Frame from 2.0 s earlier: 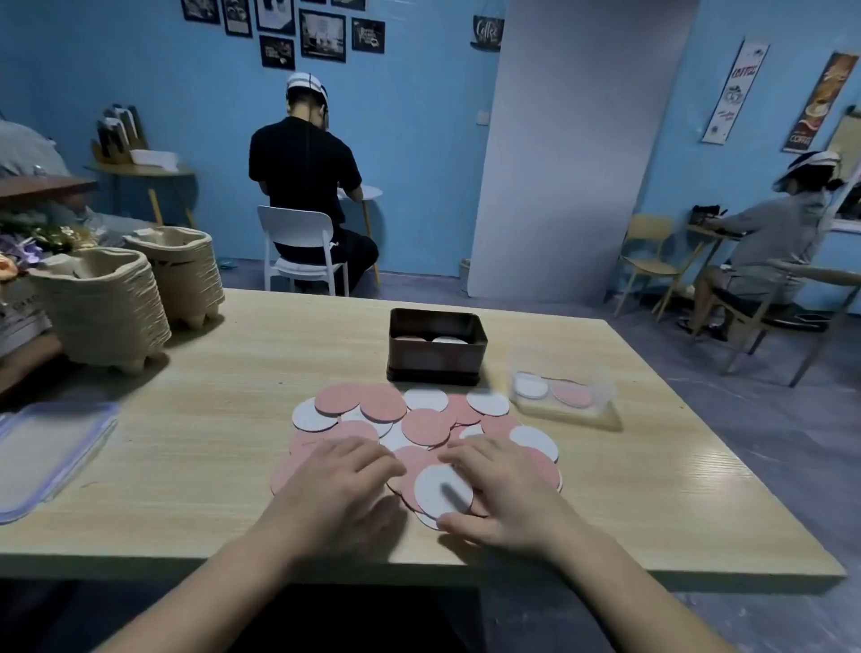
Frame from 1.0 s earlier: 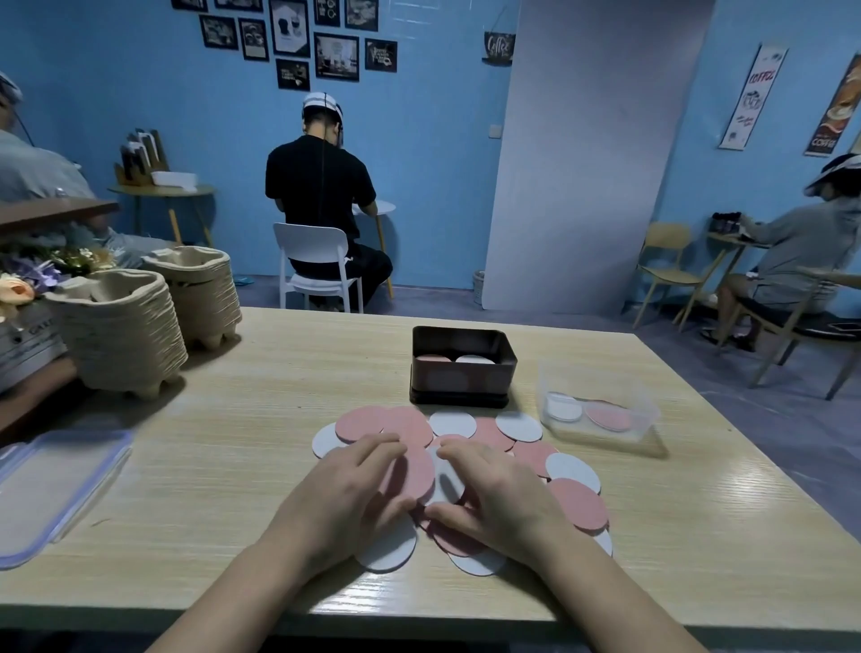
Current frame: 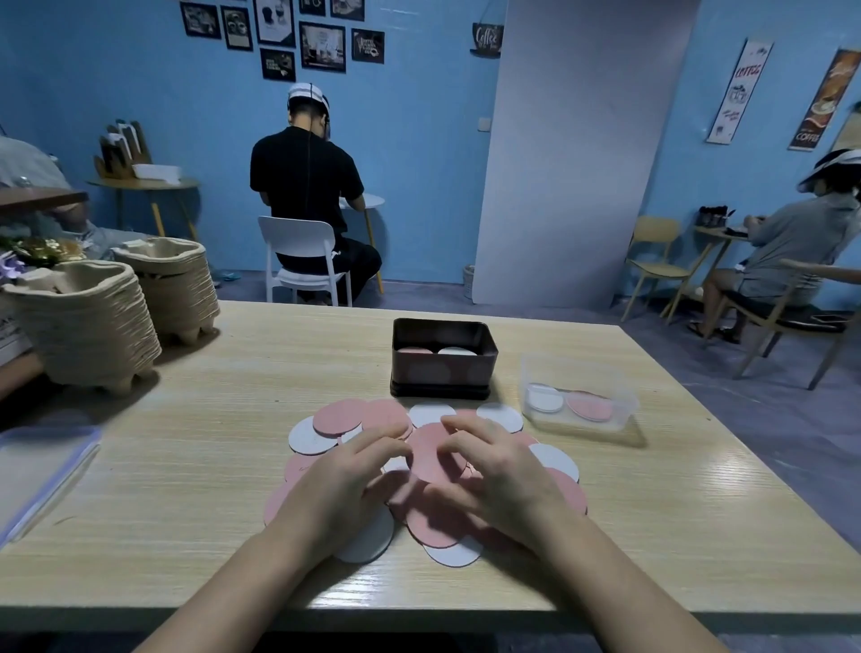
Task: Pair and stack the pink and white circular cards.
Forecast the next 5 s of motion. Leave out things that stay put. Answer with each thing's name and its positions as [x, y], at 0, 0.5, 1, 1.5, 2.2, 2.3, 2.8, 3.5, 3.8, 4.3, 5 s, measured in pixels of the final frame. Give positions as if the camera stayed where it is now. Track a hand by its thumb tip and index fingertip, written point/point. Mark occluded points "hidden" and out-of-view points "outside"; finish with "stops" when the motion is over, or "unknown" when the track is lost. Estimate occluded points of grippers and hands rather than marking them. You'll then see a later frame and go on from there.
pink circular card: [436, 452] [475, 471] [487, 479] hidden hidden hidden hidden hidden hidden hidden hidden
pink circular card: [437, 518] [436, 512] [425, 507] [442, 465] [440, 461] [440, 462] [448, 462] [470, 466] hidden hidden hidden
pink circular card: hidden hidden hidden hidden [417, 507] [417, 507] [417, 507] [407, 475] [429, 464] [431, 462] [409, 474]
left hand: [396, 474]/[410, 457] [430, 532]/[436, 473] [422, 544]/[423, 482] [436, 496]/[432, 457] [422, 479]/[429, 456] [424, 483]/[427, 462] [418, 483]/[425, 441] [403, 506]/[396, 458] [421, 496]/[413, 458] [414, 490]/[411, 469] [348, 516]/[352, 455]
right hand: [430, 487]/[451, 463] [470, 509]/[489, 479] [484, 518]/[501, 489] [447, 497]/[456, 475] [440, 500]/[453, 473] [438, 498]/[456, 477] [444, 496]/[466, 473] [462, 498]/[484, 475] [438, 504]/[442, 452] [427, 495]/[445, 474] [398, 502]/[422, 480]

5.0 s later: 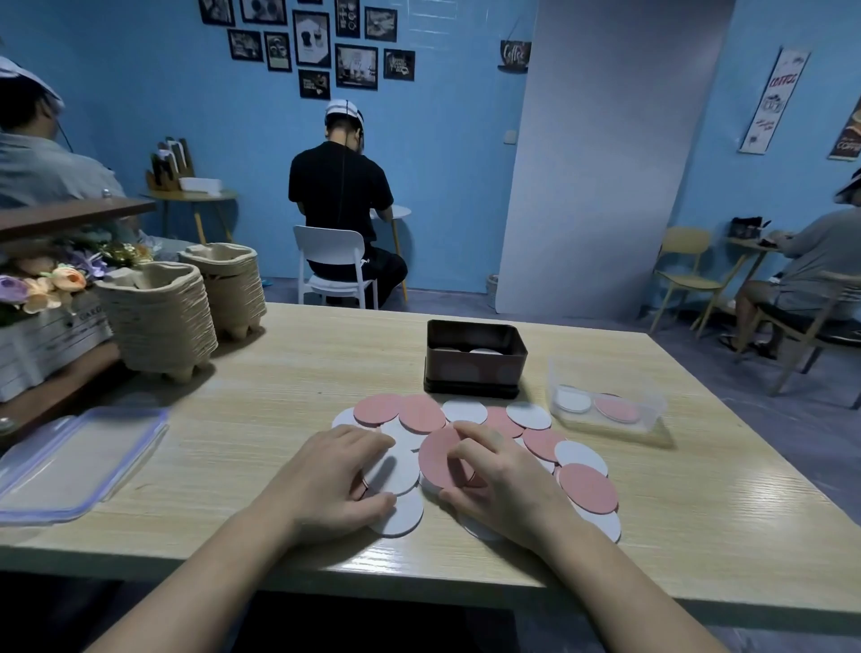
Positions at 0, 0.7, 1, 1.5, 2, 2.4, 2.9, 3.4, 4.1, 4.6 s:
white circular card: [391, 471] [419, 452] [435, 452] [436, 455] [443, 455] [459, 449] hidden hidden hidden hidden
white circular card: hidden hidden hidden hidden [392, 473] [419, 450] [443, 452] [402, 456] [416, 455] [431, 449]
pink circular card: hidden hidden hidden hidden hidden hidden hidden [344, 479] [338, 458] [393, 494]
left hand: [391, 495]/[393, 441] [419, 480]/[417, 429] [421, 484]/[416, 439] [408, 482]/[411, 450] [398, 496]/[395, 445] [415, 481]/[412, 435] [415, 482]/[418, 452] [357, 502]/[355, 454] [340, 478]/[329, 444] [373, 463]/[385, 438]
right hand: [437, 485]/[458, 466] [434, 483]/[441, 433] [432, 487]/[448, 462] [431, 486]/[445, 461] [439, 487]/[455, 462] [451, 485]/[464, 453] [437, 471]/[457, 459] [404, 492]/[420, 463] [412, 490]/[433, 464] [427, 481]/[452, 463]

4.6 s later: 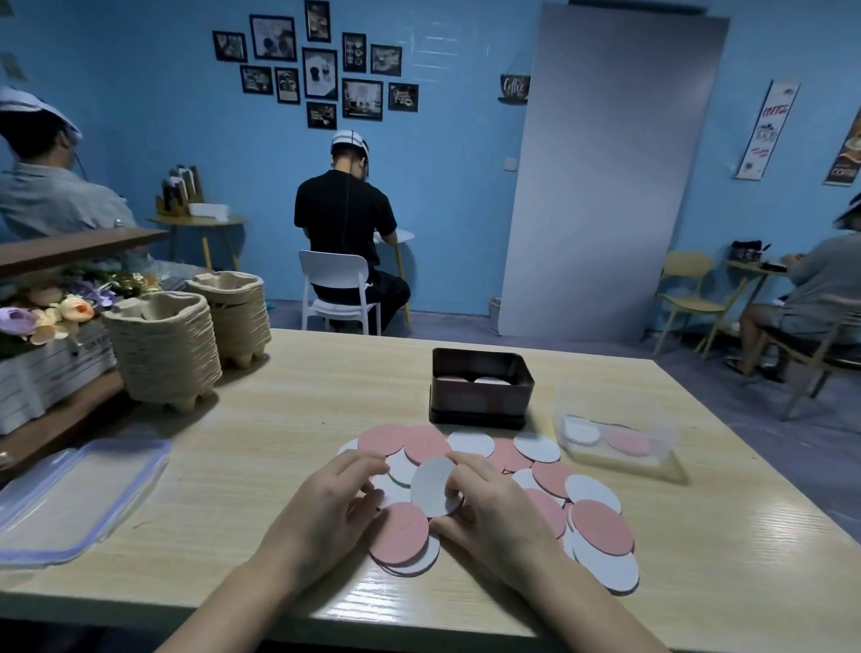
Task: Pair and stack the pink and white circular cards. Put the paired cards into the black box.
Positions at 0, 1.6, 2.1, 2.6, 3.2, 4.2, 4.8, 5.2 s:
pink circular card: [398, 533] [435, 474] [433, 476] [461, 434] [471, 353] [454, 370] stops
left hand: [378, 499]/[390, 474] [410, 505]/[421, 477] [413, 504]/[431, 466] [455, 452]/[455, 426] [442, 376]/[455, 353] [433, 389]/[443, 370] [392, 493]/[397, 472] [377, 516]/[384, 488]
right hand: [433, 520]/[460, 501] [432, 509]/[445, 479] [438, 513]/[450, 485] [467, 466]/[472, 436] [473, 373]/[484, 354] [463, 354]/[470, 354] [427, 530]/[439, 509] [403, 574]/[409, 527]

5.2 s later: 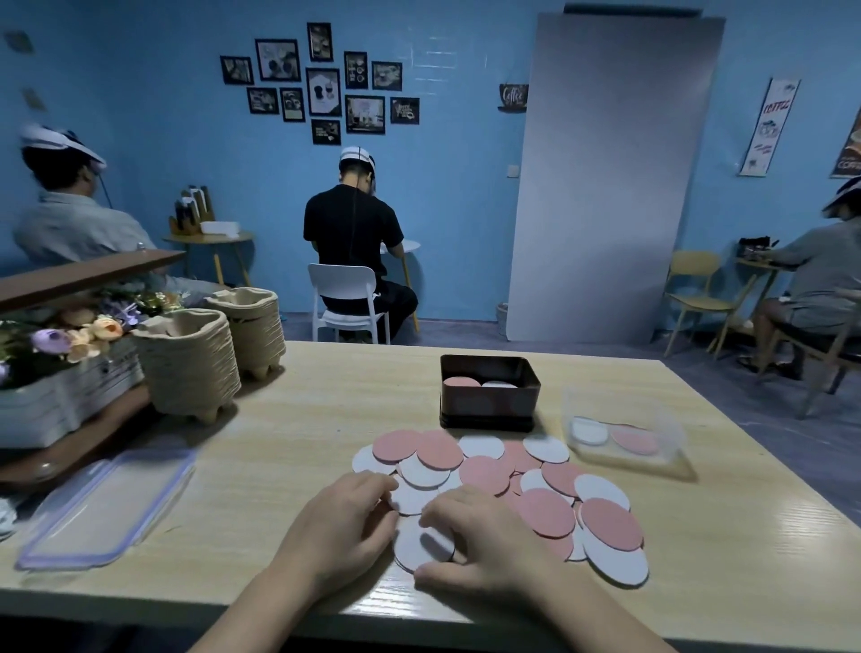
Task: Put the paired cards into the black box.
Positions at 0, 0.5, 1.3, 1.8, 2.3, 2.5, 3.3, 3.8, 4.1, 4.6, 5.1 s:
white circular card: [422, 544] [426, 543] [466, 498] [469, 497] [481, 507] [483, 510] [485, 510] hidden hidden hidden hidden
pink circular card: hidden hidden [425, 549] [421, 542] [418, 543] [420, 532] [422, 536] [457, 506] [484, 487] [564, 481] [646, 494]
left hand: [393, 516]/[399, 490] [397, 513]/[400, 493] [439, 517]/[434, 503] [436, 567]/[422, 520] [426, 577]/[395, 540] [427, 566]/[400, 526] [429, 567]/[406, 530] [466, 539]/[452, 484] [462, 516]/[461, 494] [536, 509]/[537, 486] [620, 548]/[610, 503]
right hand: [419, 570]/[424, 526] [424, 569]/[433, 523] [462, 543]/[473, 494] [469, 545]/[478, 487] [479, 550]/[488, 500] [481, 549]/[489, 499] [483, 540]/[488, 485] [464, 541]/[459, 491] [491, 520]/[500, 503] [562, 512]/[582, 499] [644, 523]/[660, 514]

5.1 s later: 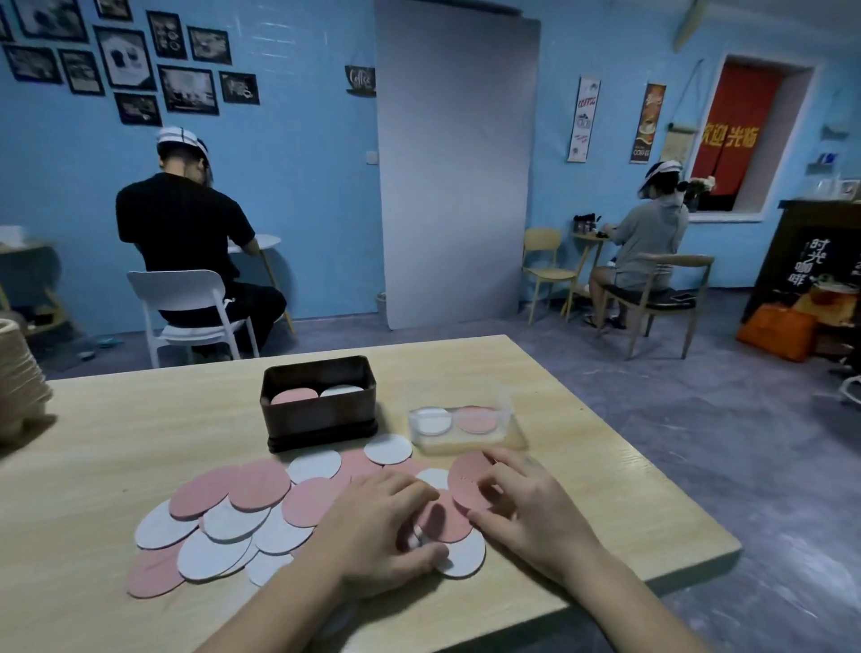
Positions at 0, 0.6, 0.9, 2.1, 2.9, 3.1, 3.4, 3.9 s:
pink circular card: [475, 481] [471, 479] [444, 480] hidden hidden hidden hidden hidden
pink circular card: [443, 517] [414, 499] [404, 479] [436, 484] [444, 499] [415, 498] hidden hidden
white circular card: [459, 552] [459, 552] [459, 552] [459, 552] [385, 512] [380, 510] [385, 515] [387, 503]
left hand: [445, 549]/[439, 500] [412, 532]/[404, 494] [401, 513]/[392, 478] [402, 503]/[406, 491] [383, 549]/[373, 510] [368, 542]/[360, 520] [376, 546]/[369, 524] [352, 526]/[361, 515]
right hand: [471, 513]/[488, 498] [465, 506]/[481, 493] [437, 513]/[453, 494] [433, 520]/[452, 495] [442, 539]/[460, 513] [412, 541]/[423, 513] [399, 550]/[401, 514] [395, 536]/[404, 506]

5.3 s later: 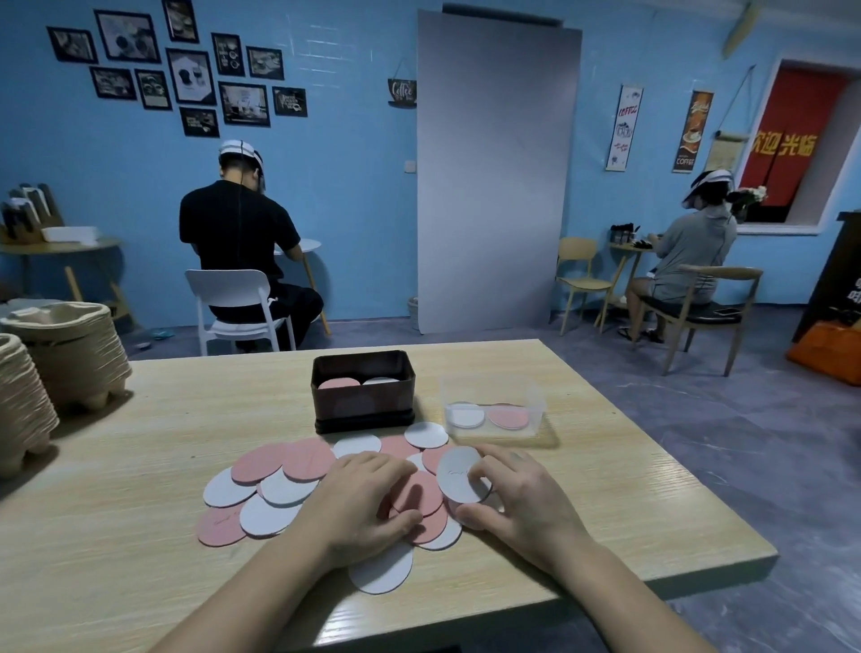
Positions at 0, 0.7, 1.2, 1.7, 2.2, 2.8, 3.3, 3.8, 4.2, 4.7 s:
white circular card: [463, 474] [433, 471] hidden hidden hidden hidden hidden hidden hidden hidden
pink circular card: [417, 494] [401, 474] [418, 477] [419, 480] [416, 488] [423, 494] [425, 507] [414, 502] hidden hidden
white circular card: [381, 564] [381, 564] [381, 564] [381, 564] [381, 564] [381, 564] [380, 562] [354, 510] [375, 502] [388, 491]
left hand: [421, 514]/[417, 473] [397, 495]/[390, 478] [393, 504]/[398, 483] [391, 502]/[396, 490] [393, 502]/[396, 494] [369, 572]/[364, 531] [384, 590]/[392, 527] [359, 542]/[353, 490] [379, 541]/[370, 484] [364, 518]/[365, 500]
right hand: [459, 512]/[483, 492] [422, 509]/[436, 478] [419, 511]/[433, 486] [417, 515]/[435, 489] [414, 523]/[436, 496] [420, 532]/[447, 507] [419, 546]/[445, 516] [409, 542]/[437, 514] [370, 532]/[400, 510] [385, 532]/[402, 501]

